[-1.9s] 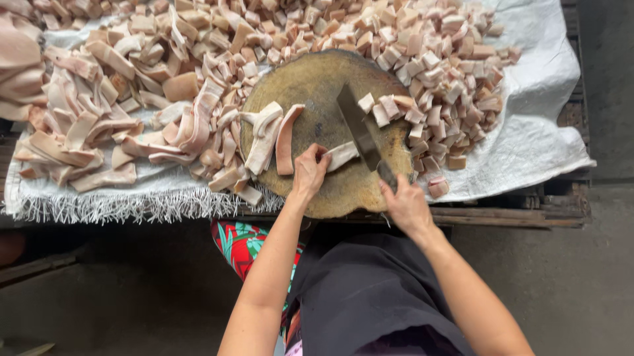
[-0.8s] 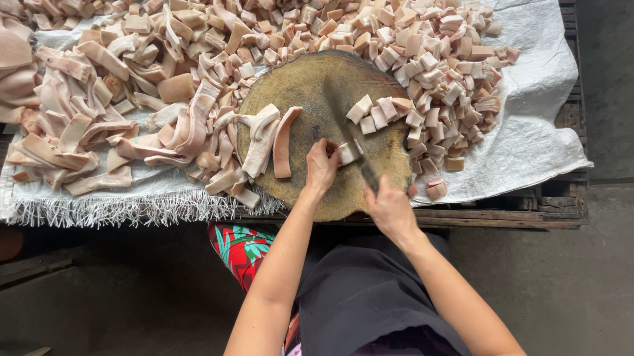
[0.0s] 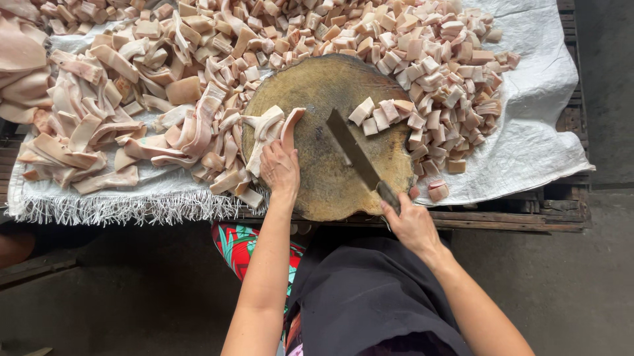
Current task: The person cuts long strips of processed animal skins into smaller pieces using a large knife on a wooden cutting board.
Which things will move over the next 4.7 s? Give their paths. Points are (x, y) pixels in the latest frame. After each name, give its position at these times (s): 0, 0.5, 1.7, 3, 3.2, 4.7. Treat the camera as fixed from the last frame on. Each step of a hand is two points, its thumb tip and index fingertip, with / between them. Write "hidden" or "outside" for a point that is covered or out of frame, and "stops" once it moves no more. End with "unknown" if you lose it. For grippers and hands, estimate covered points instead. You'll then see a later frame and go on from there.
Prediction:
large cleaver knife: (358, 156) (384, 131) (379, 83) (380, 94) (354, 124) (361, 162)
curved pink skin strip: (287, 136) (337, 152) (339, 151) (349, 152) (350, 152) hidden
left hand: (295, 152)/(280, 144) (324, 170)/(311, 155) (320, 155)/(317, 152) (337, 154)/(334, 151) (338, 154)/(335, 153) (265, 127)/(257, 119)
right hand: (382, 203)/(395, 204) (395, 186)/(409, 184) (395, 162)/(404, 163) (397, 169)/(407, 169) (371, 179)/(385, 178) (394, 208)/(404, 202)

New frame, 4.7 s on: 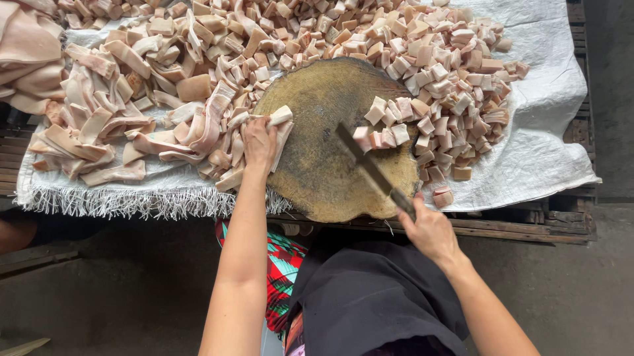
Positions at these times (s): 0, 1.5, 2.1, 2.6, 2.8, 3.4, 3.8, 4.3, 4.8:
large cleaver knife: (369, 165) (369, 96) (368, 128) (375, 163) (386, 147) (390, 146) stops
cream skin strip: (274, 119) (350, 151) (342, 155) hidden hidden hidden hidden hidden hidden
thick pale skin strip: (280, 141) (280, 141) (280, 141) (277, 142) (278, 138) (285, 144) (300, 149) (342, 163) (342, 163)
flat wide white skin strip: hidden hidden hidden hidden hidden (276, 142) (294, 147) (266, 147) (266, 147)
small pointed skin scrap: (264, 123) (264, 123) (264, 123) (264, 123) (264, 123) (264, 123) (264, 123) (277, 127) hidden
left hand: (274, 127)/(267, 119) (339, 154)/(337, 151) (319, 152)/(318, 139) (280, 159)/(264, 145) (275, 148)/(266, 146) (276, 166)/(281, 150) (293, 155)/(289, 149) (295, 138)/(289, 114) (309, 97)/(290, 64)
right hand: (400, 212)/(410, 207) (388, 173)/(396, 169) (392, 194)/(403, 196) (402, 211)/(416, 212) (406, 196)/(419, 195) stops

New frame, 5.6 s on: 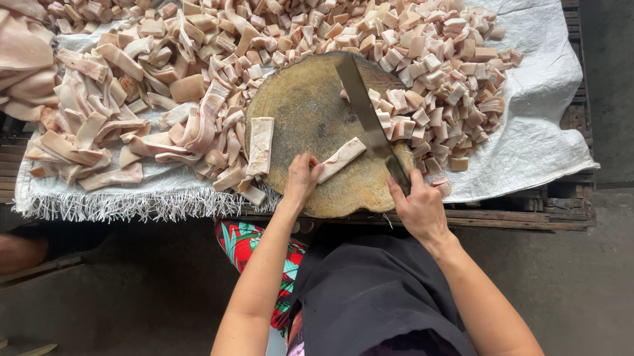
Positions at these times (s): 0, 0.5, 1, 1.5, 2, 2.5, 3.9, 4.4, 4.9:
large cleaver knife: (368, 117) (356, 136) (352, 139) (349, 105) (358, 84) (348, 120) (360, 115) (349, 137) (342, 139)
flat wide white skin strip: (261, 145) (261, 145) (261, 145) (261, 145) (261, 145) (261, 145) (317, 161) (305, 172) (310, 163)
left hand: (323, 165)/(315, 162) (324, 169)/(314, 162) (326, 158)/(322, 155) (330, 156)/(326, 155) (327, 156)/(326, 150) (322, 156)/(320, 150) (306, 163)/(303, 163) (304, 167)/(300, 164) (310, 161)/(308, 159)
right hand: (390, 180)/(401, 179) (380, 184)/(394, 184) (367, 184)/(385, 182) (372, 177)/(383, 176) (379, 171)/(388, 170) (375, 185)/(386, 189) (382, 179)/(393, 174) (372, 184)/(382, 187) (364, 186)/(378, 185)

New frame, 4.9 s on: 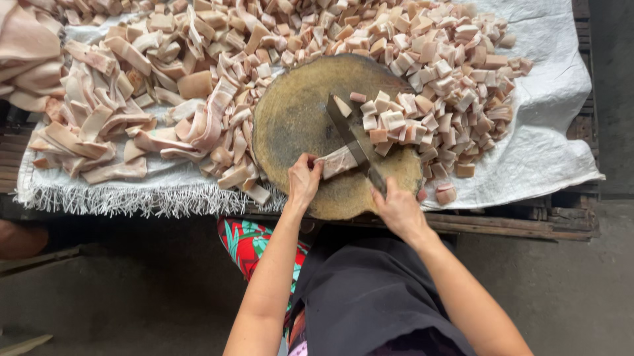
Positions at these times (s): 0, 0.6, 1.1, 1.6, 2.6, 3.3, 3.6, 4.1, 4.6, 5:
large cleaver knife: (352, 140) (348, 149) (345, 113) (363, 141) (357, 131) (435, 113) (420, 79) (425, 64) (429, 58) (422, 75)
bunch of cut skin cubes: (390, 119) (390, 119) (390, 119) (390, 119) (390, 119) (397, 85) (377, 47) (388, 30) hidden hidden
left hand: (319, 161)/(316, 159) (327, 158)/(322, 156) (327, 158)/(325, 157) (325, 178)/(320, 154) (341, 164)/(334, 156) (408, 119)/(408, 83) (377, 72)/(377, 39) (403, 103)/(417, 78) (326, 52)/(353, 41) (327, 106)/(328, 90)
right hand: (372, 188)/(385, 187) (366, 193)/(382, 188) (368, 186)/(377, 184) (383, 190)/(396, 191) (378, 186)/(386, 195) (427, 167)/(441, 156) (419, 139)/(433, 136) (426, 121)/(441, 120) (430, 117)/(442, 118) (430, 129)/(437, 133)

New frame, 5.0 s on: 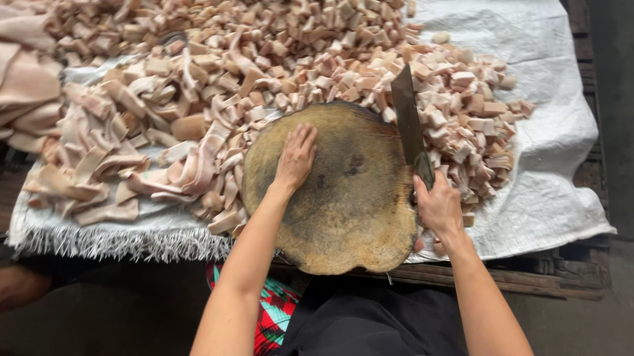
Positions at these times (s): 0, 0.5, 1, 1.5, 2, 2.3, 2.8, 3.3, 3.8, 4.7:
large cleaver knife: (409, 121) (391, 152) (391, 150) (392, 150) (395, 149) (396, 147) (397, 148) (403, 151) (420, 166) (419, 179)
broad long beige skin strip: hidden hidden (195, 141) (330, 166) stops
bunch of pale pink skin strips: hidden (148, 178) (148, 178) (148, 178) (185, 163) (190, 169) (201, 170) (297, 166) stops
narrow pinkish white skin strip: hidden hidden hidden hidden hidden hidden hidden (291, 168) (291, 146) (367, 181)
left hand: (313, 147)/(314, 131) (220, 165)/(191, 137) (213, 158)/(205, 146) (278, 159)/(268, 147) (204, 181)/(198, 148) (208, 184)/(198, 171) (206, 165)/(183, 129) (267, 155)/(263, 143) (285, 160)/(282, 145) (344, 191)/(343, 182)
right hand: (417, 178)/(425, 180) (400, 207)/(413, 206) (399, 207)/(413, 204) (399, 207)/(414, 206) (402, 208)/(415, 206) (402, 207)/(418, 205) (403, 206)/(421, 205) (407, 209)/(423, 208) (425, 230)/(440, 225) (427, 236)/(434, 235)

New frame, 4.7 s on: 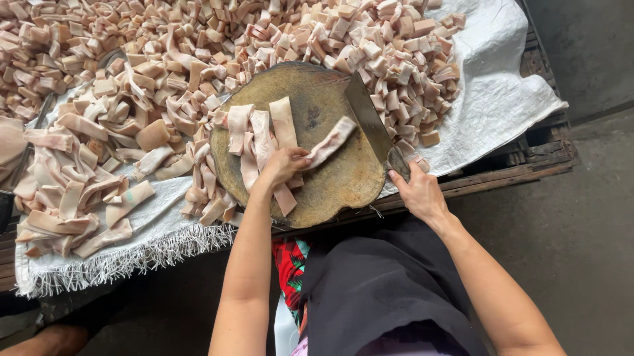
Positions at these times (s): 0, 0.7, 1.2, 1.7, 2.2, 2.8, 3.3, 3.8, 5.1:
large cleaver knife: (369, 123) (348, 119) (355, 74) (352, 125) (343, 133) (343, 124) (341, 92) (353, 111) (348, 133)
narrow pinkish white skin strip: (328, 143) (323, 150) (321, 143) (314, 148) (325, 143) (334, 144) (331, 148) (325, 153) (335, 150)
left hand: (309, 159)/(307, 153) (305, 155)/(302, 152) (305, 155)/(302, 153) (297, 158)/(296, 156) (310, 153)/(309, 150) (321, 151)/(319, 149) (327, 148)/(318, 148) (315, 156)/(311, 152) (308, 153)/(293, 141)
right hand: (393, 173)/(402, 171) (373, 167)/(384, 163) (380, 157)/(392, 146) (378, 174)/(389, 178) (367, 179)/(382, 171) (366, 180)/(381, 176) (371, 178)/(379, 174) (379, 174)/(388, 170) (379, 193)/(388, 185)

